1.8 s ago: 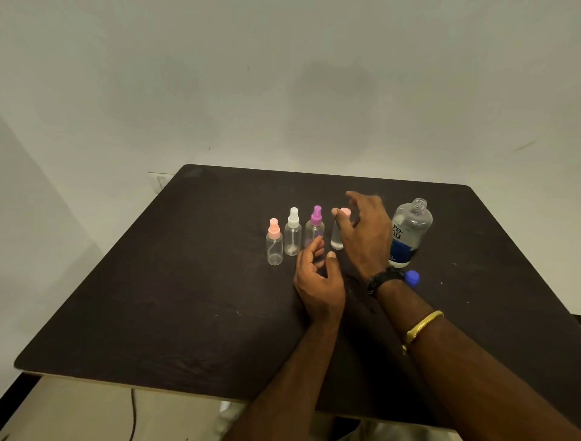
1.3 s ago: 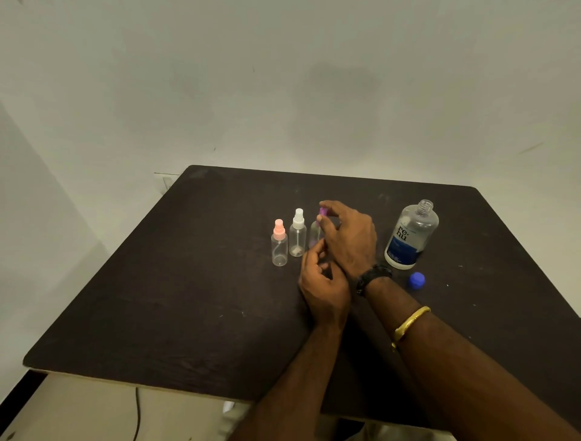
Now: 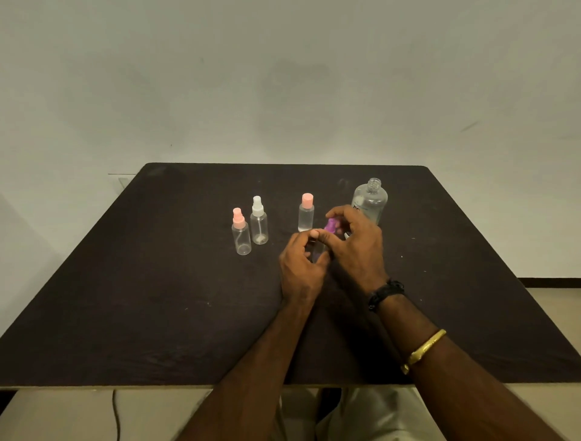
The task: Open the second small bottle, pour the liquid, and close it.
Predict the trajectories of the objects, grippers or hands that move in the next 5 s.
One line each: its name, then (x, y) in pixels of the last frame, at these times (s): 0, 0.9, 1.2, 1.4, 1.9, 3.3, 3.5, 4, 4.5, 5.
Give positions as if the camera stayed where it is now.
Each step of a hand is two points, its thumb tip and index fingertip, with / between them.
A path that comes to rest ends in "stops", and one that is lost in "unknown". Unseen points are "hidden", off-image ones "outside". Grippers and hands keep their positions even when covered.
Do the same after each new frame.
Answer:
small clear bottle with purple label: (320, 248) (319, 247) (321, 248) (320, 249) (321, 246) (324, 241) (326, 242) stops
purple spray cap with tube: (331, 225) (330, 225) (332, 226) (330, 226) (331, 222) (350, 243) (347, 251) stops
right hand: (314, 229)/(328, 217) (320, 232)/(327, 204) (324, 233)/(328, 204) (316, 228)/(331, 203) (323, 227)/(332, 203) (341, 242)/(347, 235) (337, 247)/(347, 243) (336, 248)/(347, 247) (358, 205)/(373, 195) (350, 210)/(384, 195)

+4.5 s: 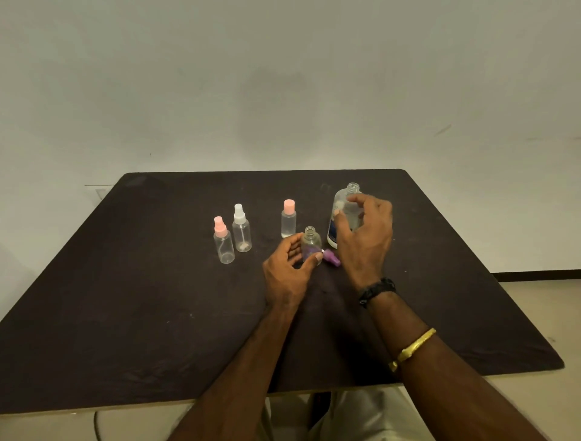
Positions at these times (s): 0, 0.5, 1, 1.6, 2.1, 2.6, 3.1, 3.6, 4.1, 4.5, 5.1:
large clear sanitizer bottle with blue label: (344, 212) (347, 212) (345, 212) (339, 215) (348, 213) (352, 210) (354, 209) stops
right hand: (338, 209)/(351, 199) (331, 214)/(363, 199) (329, 219)/(360, 197) (341, 233)/(344, 198) (344, 229)/(342, 198) (349, 225)/(345, 195) (352, 225)/(345, 195) stops

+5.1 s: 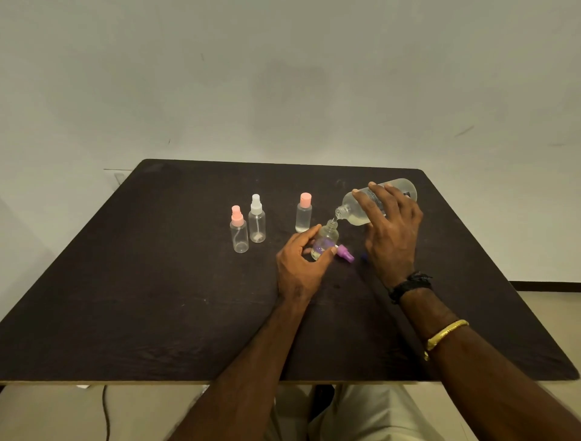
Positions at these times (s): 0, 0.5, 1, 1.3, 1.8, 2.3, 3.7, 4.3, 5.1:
large clear sanitizer bottle with blue label: (377, 202) (378, 201) (379, 201) (379, 201) (380, 200) (379, 201) (356, 212) (357, 205) (357, 205)
purple spray cap with tube: (345, 254) (345, 254) (345, 254) (345, 254) (345, 254) (345, 254) (345, 254) (345, 254) (359, 218)
right hand: (372, 220)/(366, 188) (374, 220)/(366, 188) (375, 221)/(367, 187) (377, 222)/(368, 187) (375, 222)/(368, 187) (376, 224)/(367, 188) (348, 217)/(378, 188) (347, 220)/(363, 207) (358, 219)/(356, 209)

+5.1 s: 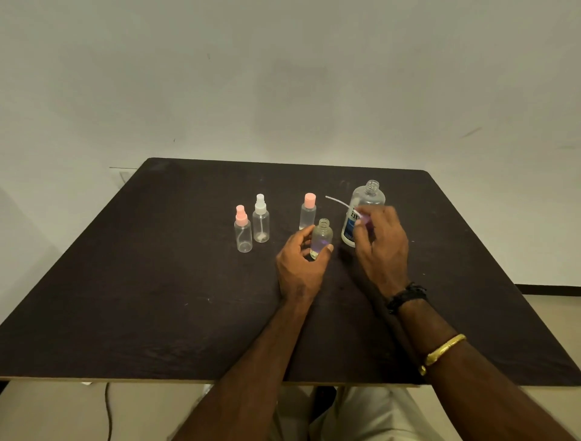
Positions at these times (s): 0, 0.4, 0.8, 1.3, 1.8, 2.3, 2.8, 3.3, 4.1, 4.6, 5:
small clear bottle with purple label: (320, 239) (319, 239) (323, 241) (318, 244) (319, 243) (318, 242) (318, 243) (316, 242) (316, 243) (288, 223) (280, 226)
purple spray cap with tube: (364, 219) (365, 224) (347, 209) (333, 219) (332, 219) (330, 217) (328, 217) (327, 218) (325, 217) (295, 198) (282, 204)
left hand: (329, 245)/(310, 225) (328, 245)/(310, 224) (332, 248)/(314, 226) (333, 245)/(315, 226) (334, 243)/(315, 226) (331, 243)/(313, 225) (326, 244)/(312, 226) (327, 242)/(314, 227) (323, 242)/(313, 226) (279, 235)/(271, 217) (270, 242)/(267, 220)
right hand: (363, 220)/(361, 210) (363, 229)/(359, 220) (340, 218)/(351, 195) (327, 226)/(334, 211) (319, 224)/(332, 216) (321, 221)/(329, 206) (323, 224)/(327, 200) (322, 222)/(324, 217) (318, 227)/(324, 223) (290, 208)/(299, 203) (278, 212)/(287, 208)

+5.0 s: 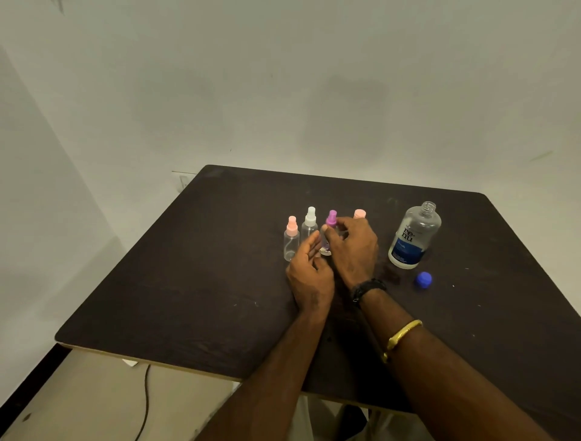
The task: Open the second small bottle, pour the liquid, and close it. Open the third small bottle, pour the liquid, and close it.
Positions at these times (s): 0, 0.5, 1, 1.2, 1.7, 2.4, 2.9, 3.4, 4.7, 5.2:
small clear plain bottle: (308, 234) (308, 234) (308, 234) (306, 233) (323, 234) (357, 263) stops
white spray cap with tube: (310, 216) (310, 216) (310, 216) (310, 213) (329, 215) (367, 243) (368, 243) (371, 243) stops
left hand: (317, 254)/(316, 232) (316, 256)/(312, 235) (305, 254)/(302, 240) (301, 257)/(300, 242) (324, 248)/(312, 235) (363, 263)/(353, 244) (356, 263)/(352, 247) stops
right hand: (327, 225)/(335, 222) (326, 225)/(337, 222) (310, 205)/(318, 197) (313, 205)/(318, 202) (334, 207)/(333, 208) (369, 247)/(373, 234) (360, 244)/(372, 236) (362, 246)/(381, 229) stops

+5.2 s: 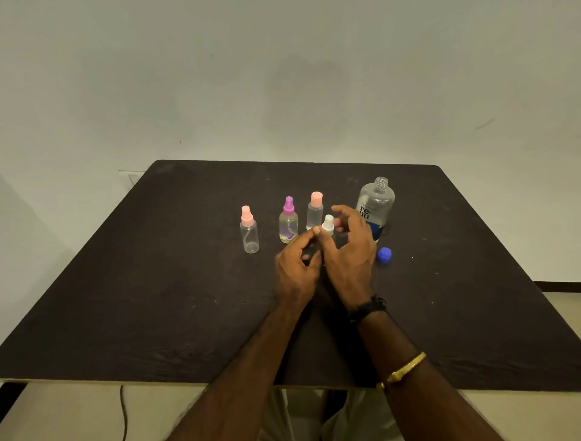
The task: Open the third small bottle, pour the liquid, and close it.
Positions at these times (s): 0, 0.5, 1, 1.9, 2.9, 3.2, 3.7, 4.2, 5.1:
large clear sanitizer bottle with blue label: (374, 208) (374, 208) (374, 208) (374, 208) (372, 210) (373, 210) (363, 204) (367, 206) (374, 200)
white spray cap with tube: (328, 224) (334, 198) (353, 184) (345, 254) stops
left hand: (320, 249)/(313, 227) (325, 253)/(317, 225) (324, 252)/(311, 225) (334, 257)/(321, 230) (334, 255)/(322, 229) (334, 255)/(324, 229) (330, 249)/(318, 223) stops
right hand: (320, 227)/(332, 207) (333, 203)/(341, 177) (349, 188)/(365, 163) (343, 251)/(351, 255) (353, 215)/(394, 201) (356, 216)/(389, 202) (349, 220)/(378, 189) (370, 222)/(366, 189) (381, 216)/(367, 185)

